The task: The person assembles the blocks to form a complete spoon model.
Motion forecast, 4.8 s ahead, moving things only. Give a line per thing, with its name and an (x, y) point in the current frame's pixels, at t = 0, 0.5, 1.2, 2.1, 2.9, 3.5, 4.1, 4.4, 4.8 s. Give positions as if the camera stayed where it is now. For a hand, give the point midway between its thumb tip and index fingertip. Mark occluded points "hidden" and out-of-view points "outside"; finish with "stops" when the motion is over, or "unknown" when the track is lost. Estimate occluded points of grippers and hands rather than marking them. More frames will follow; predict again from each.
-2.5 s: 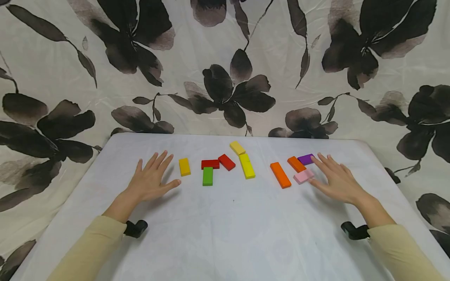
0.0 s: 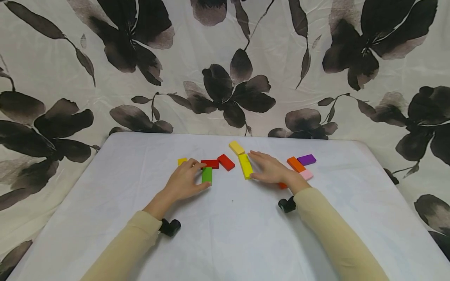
long yellow block: (245, 166) (246, 166) (245, 167) (244, 169) (246, 183) (250, 194) (247, 198) stops
right hand: (242, 164) (239, 165) (237, 166) (236, 168) (238, 182) (241, 193) (239, 197) stops

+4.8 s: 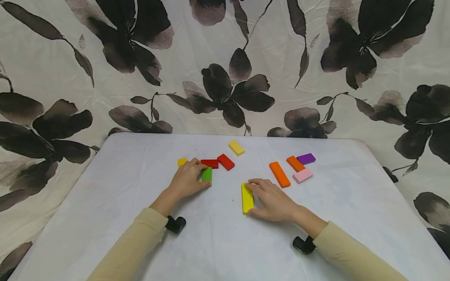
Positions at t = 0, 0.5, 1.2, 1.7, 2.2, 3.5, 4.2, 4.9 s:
green block: (207, 175) (207, 175) (207, 175) (207, 175) (207, 175) (234, 174) (244, 177) (246, 178)
left hand: (203, 175) (203, 175) (203, 175) (202, 175) (200, 177) (224, 173) (234, 176) (235, 177)

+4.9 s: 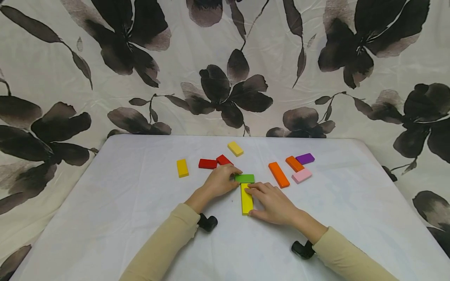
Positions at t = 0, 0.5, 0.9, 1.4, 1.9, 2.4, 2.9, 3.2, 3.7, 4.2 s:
right hand: (240, 200) (239, 200) (239, 199) (242, 194) (261, 178) (284, 168) (295, 171) (294, 172) stops

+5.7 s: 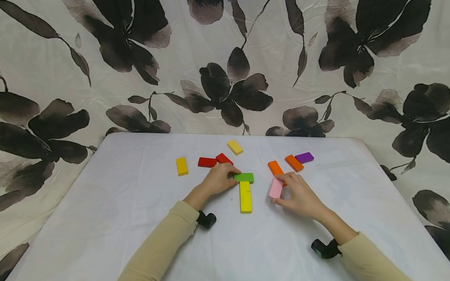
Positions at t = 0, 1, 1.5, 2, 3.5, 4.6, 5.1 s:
pink block: (276, 189) (258, 213) (250, 223) stops
right hand: (267, 188) (249, 213) (242, 222) (238, 224) (240, 225) (243, 219) (251, 204)

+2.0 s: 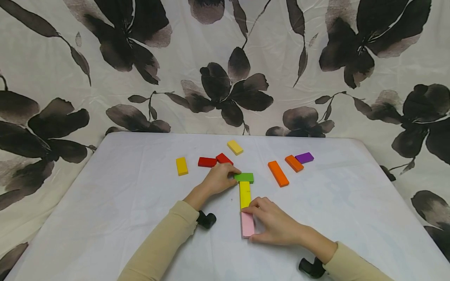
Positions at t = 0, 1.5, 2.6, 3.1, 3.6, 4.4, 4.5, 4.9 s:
left hand: (232, 176) (233, 177) (233, 176) (231, 176) (235, 186) (240, 198) stops
right hand: (238, 224) (240, 225) (243, 218) (251, 204) (263, 187) (281, 168) (282, 167) (287, 163)

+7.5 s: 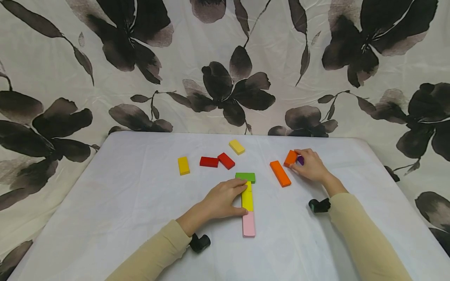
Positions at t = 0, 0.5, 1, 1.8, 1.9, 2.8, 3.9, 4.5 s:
short orange block: (290, 158) (289, 160) (282, 171) (272, 198) (270, 202) (258, 237) (250, 251) (250, 252)
right hand: (286, 158) (284, 161) (277, 172) (266, 197) (264, 202) (252, 235) (243, 249) (242, 250)

